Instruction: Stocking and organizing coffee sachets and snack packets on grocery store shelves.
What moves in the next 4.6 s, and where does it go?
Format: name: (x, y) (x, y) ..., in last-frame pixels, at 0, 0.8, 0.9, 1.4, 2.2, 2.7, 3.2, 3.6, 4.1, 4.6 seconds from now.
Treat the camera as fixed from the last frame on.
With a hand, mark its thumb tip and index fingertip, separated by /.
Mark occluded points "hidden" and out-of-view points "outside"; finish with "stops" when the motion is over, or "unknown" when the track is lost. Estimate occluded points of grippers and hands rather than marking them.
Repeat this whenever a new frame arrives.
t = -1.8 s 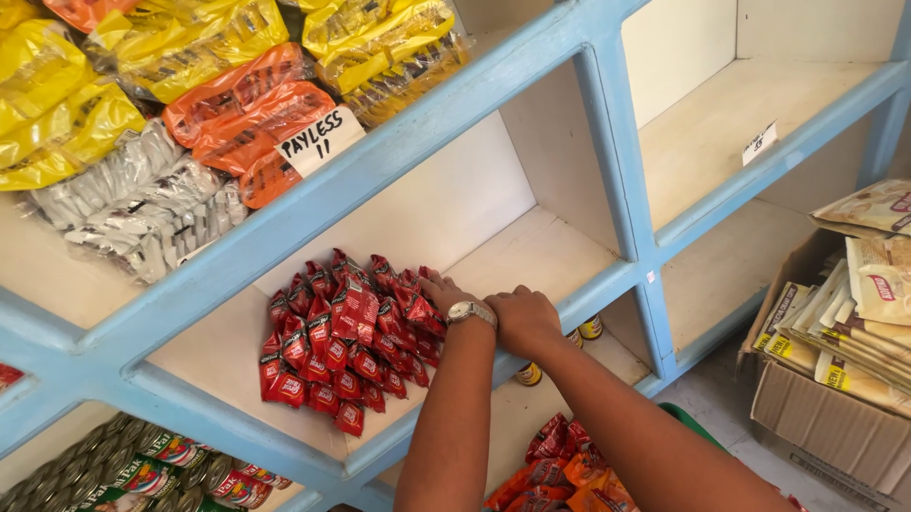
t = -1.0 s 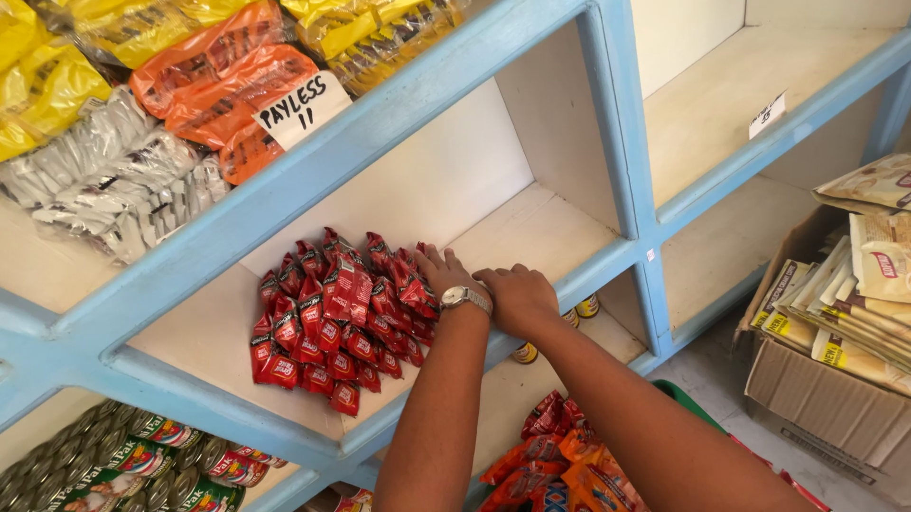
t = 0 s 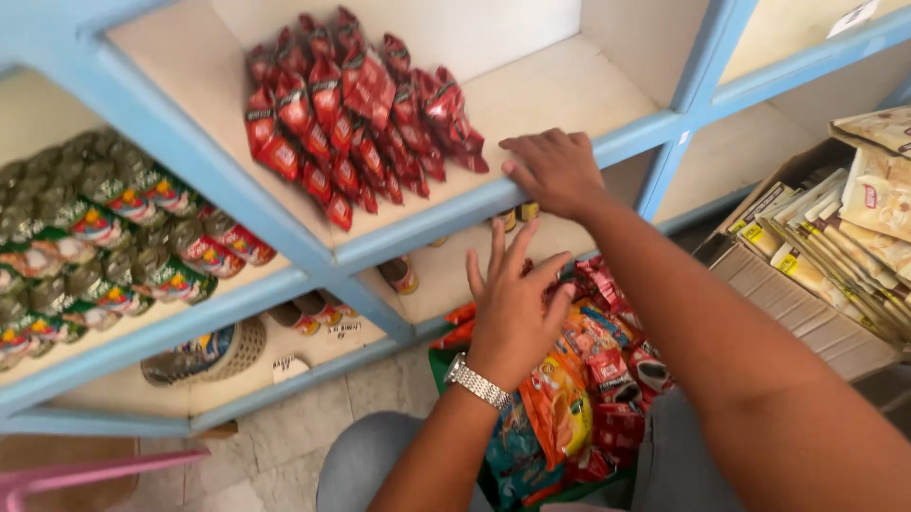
red coffee sachet: hidden hidden (593, 351) (493, 237) (500, 199) (516, 214) (515, 201) (515, 198) (488, 195) (409, 71)
left hand: (567, 295)/(567, 259) (605, 384)/(600, 340) (600, 379)/(593, 345) (502, 247)/(493, 216) (493, 219)/(490, 194) (491, 221)/(491, 198) (492, 226)/(487, 211) (480, 222)/(478, 220) (474, 227)/(472, 226) (446, 134)/(418, 83)
right hand: (507, 169)/(505, 146) (548, 252)/(514, 203) (558, 255)/(529, 216) (527, 221)/(512, 161) (529, 179)/(520, 173) (538, 190)/(534, 193) (549, 171)/(560, 166) (564, 160)/(570, 154) (526, 194)/(550, 149) (472, 123)/(471, 65)

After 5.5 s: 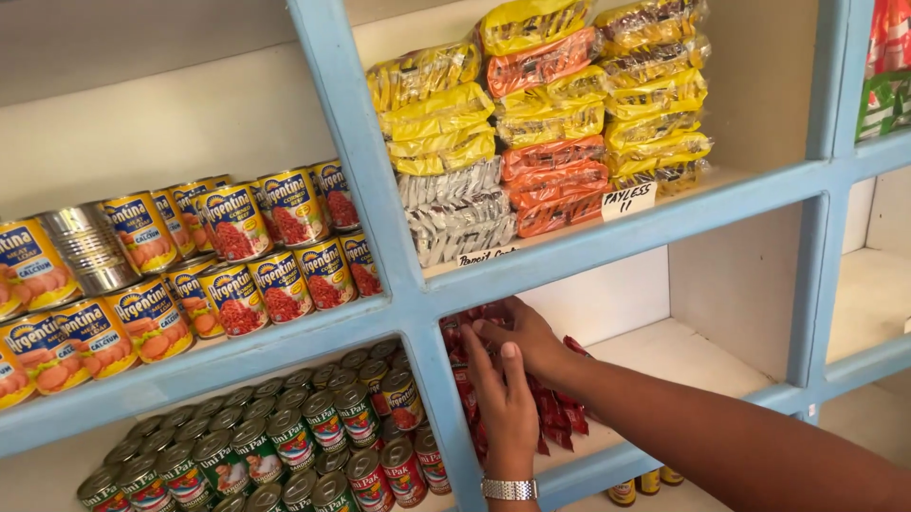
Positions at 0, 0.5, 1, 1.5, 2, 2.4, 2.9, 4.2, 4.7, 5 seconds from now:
red coffee sachet: (481, 319) (473, 317) (483, 318) (492, 319) (503, 319) stops
red coffee sachet: hidden hidden hidden hidden hidden outside outside outside outside (733, 495)
left hand: (508, 344)/(466, 329) (491, 345)/(467, 331) (482, 351)/(470, 337) (498, 359)/(480, 333) (620, 391)/(614, 368) outside outside (683, 500)/outside outside (684, 505)/(681, 506)
right hand: (478, 327)/(479, 311) (465, 320)/(466, 313) (457, 324)/(462, 306) (473, 319)/(474, 311) (627, 411)/(612, 400) outside outside outside (789, 502)/(771, 493) (780, 500)/(768, 508)

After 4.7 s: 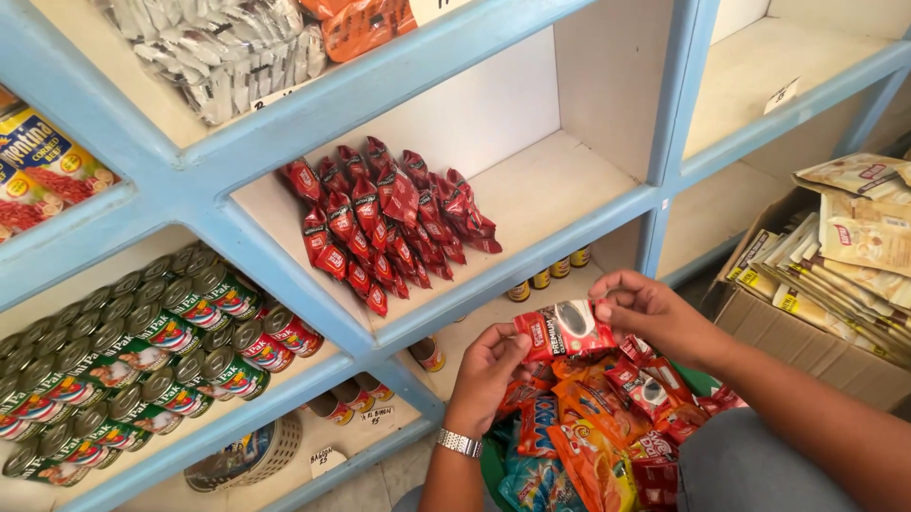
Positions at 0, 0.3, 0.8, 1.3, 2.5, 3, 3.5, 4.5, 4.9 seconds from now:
red coffee sachet: (564, 330) (553, 316) (563, 315) (570, 314) (557, 312) (532, 264) (480, 151) (330, 158) (339, 159)
left hand: (518, 338)/(526, 340) (517, 330)/(519, 329) (535, 348)/(528, 326) (542, 346)/(538, 327) (545, 335)/(544, 327) (537, 308)/(528, 301) (488, 198)/(478, 188) (363, 194)/(339, 172) (378, 195)/(342, 153)
right hand: (599, 313)/(589, 306) (596, 311)/(588, 318) (603, 301)/(604, 312) (614, 295)/(613, 306) (618, 292)/(624, 283) (561, 320)/(549, 274) (505, 208)/(498, 166) (361, 171)/(361, 149) (369, 155)/(369, 144)

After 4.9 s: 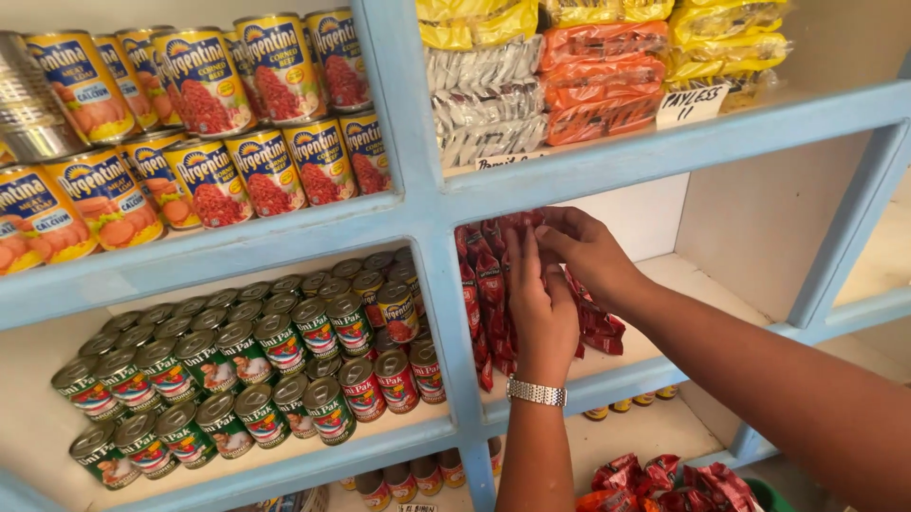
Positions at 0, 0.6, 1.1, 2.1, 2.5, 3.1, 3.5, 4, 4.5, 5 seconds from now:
red coffee sachet: (524, 228) (502, 227) (491, 228) (503, 233) stops
red coffee sachet: outside outside outside outside outside outside outside (719, 415) (686, 436) (674, 452)
left hand: (550, 267)/(528, 223) (529, 263)/(504, 230) (525, 259)/(500, 224) (575, 259)/(560, 219) (717, 362)/(730, 352) outside outside (695, 420)/(689, 418) (647, 449)/(641, 448) (636, 450)/(643, 467)
right hand: (542, 230)/(535, 220) (503, 225)/(509, 220) (496, 224)/(506, 216) (565, 251)/(547, 217) (714, 383)/(694, 361) outside outside (731, 432)/(702, 409) (698, 408)/(676, 424) (693, 414)/(709, 439)

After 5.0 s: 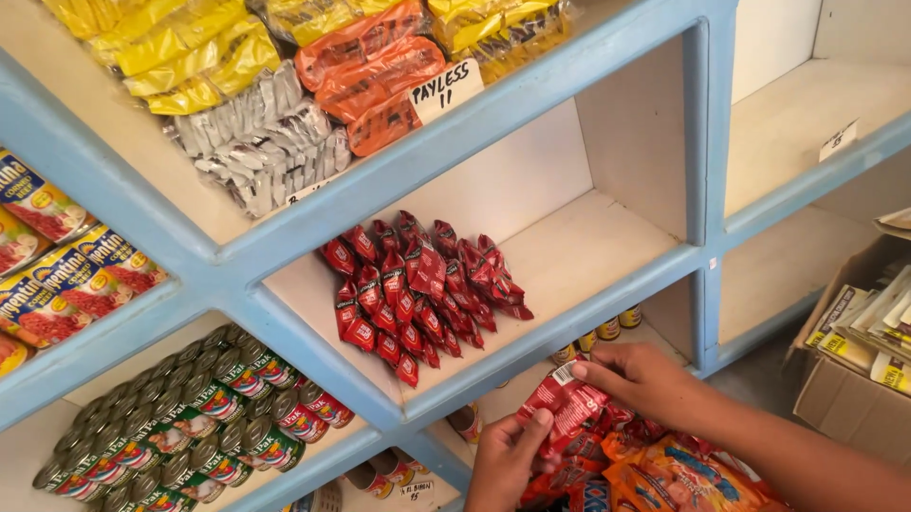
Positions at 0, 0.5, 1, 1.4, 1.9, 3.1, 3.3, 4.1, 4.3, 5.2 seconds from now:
red coffee sachet: (564, 408) (568, 400) (572, 396) (556, 399) (554, 407) (567, 393) (568, 390) (545, 368) (543, 365) (431, 218)
left hand: (541, 410)/(556, 422) (538, 416)/(550, 430) (544, 418)/(547, 427) (539, 427)/(524, 403) (532, 431)/(528, 416) (555, 422)/(535, 381) (547, 416)/(548, 392) (559, 413)/(541, 379) (558, 413)/(541, 377) (486, 275)/(447, 219)
right hand: (577, 369)/(603, 387) (583, 353)/(597, 385) (591, 351)/(600, 372) (590, 377)/(577, 360) (595, 386)/(589, 384) (608, 363)/(589, 350) (611, 366)/(600, 356) (578, 407)/(555, 359) (576, 409)/(550, 353) (482, 235)/(474, 209)

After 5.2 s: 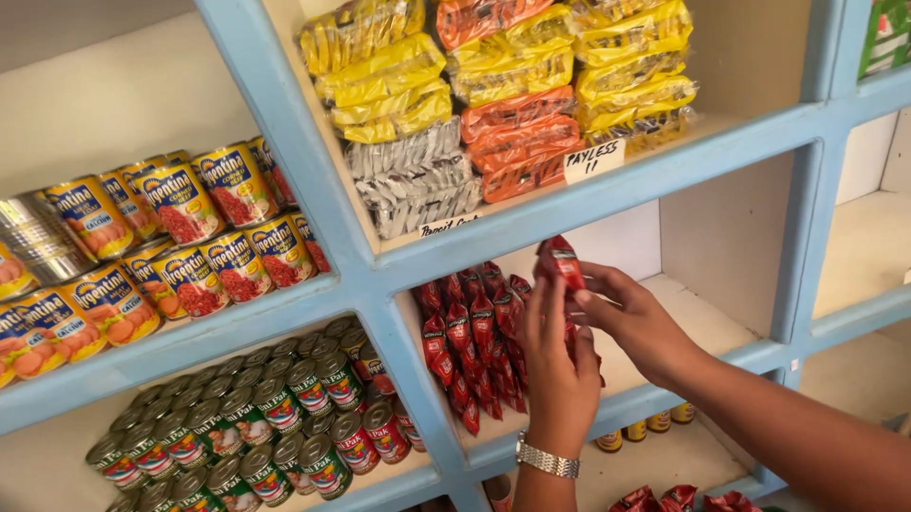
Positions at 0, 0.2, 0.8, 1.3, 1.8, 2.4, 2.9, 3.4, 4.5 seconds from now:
red coffee sachet: (561, 270) (510, 264) (491, 264) (488, 265) hidden hidden hidden hidden hidden
left hand: (583, 331)/(559, 274) (539, 313)/(501, 267) (517, 307)/(478, 264) (508, 305)/(470, 270) (501, 301)/(467, 270) (499, 300)/(463, 270) (503, 302)/(469, 271) (523, 312)/(489, 274) (538, 309)/(500, 274)
right hand: (583, 295)/(569, 271) (529, 275)/(523, 254) (501, 266)/(499, 254) (492, 264)/(498, 263) (476, 258)/(476, 254) (467, 255)/(473, 263) (492, 246)/(490, 246) (471, 272)/(470, 254) (468, 257)/(469, 249)

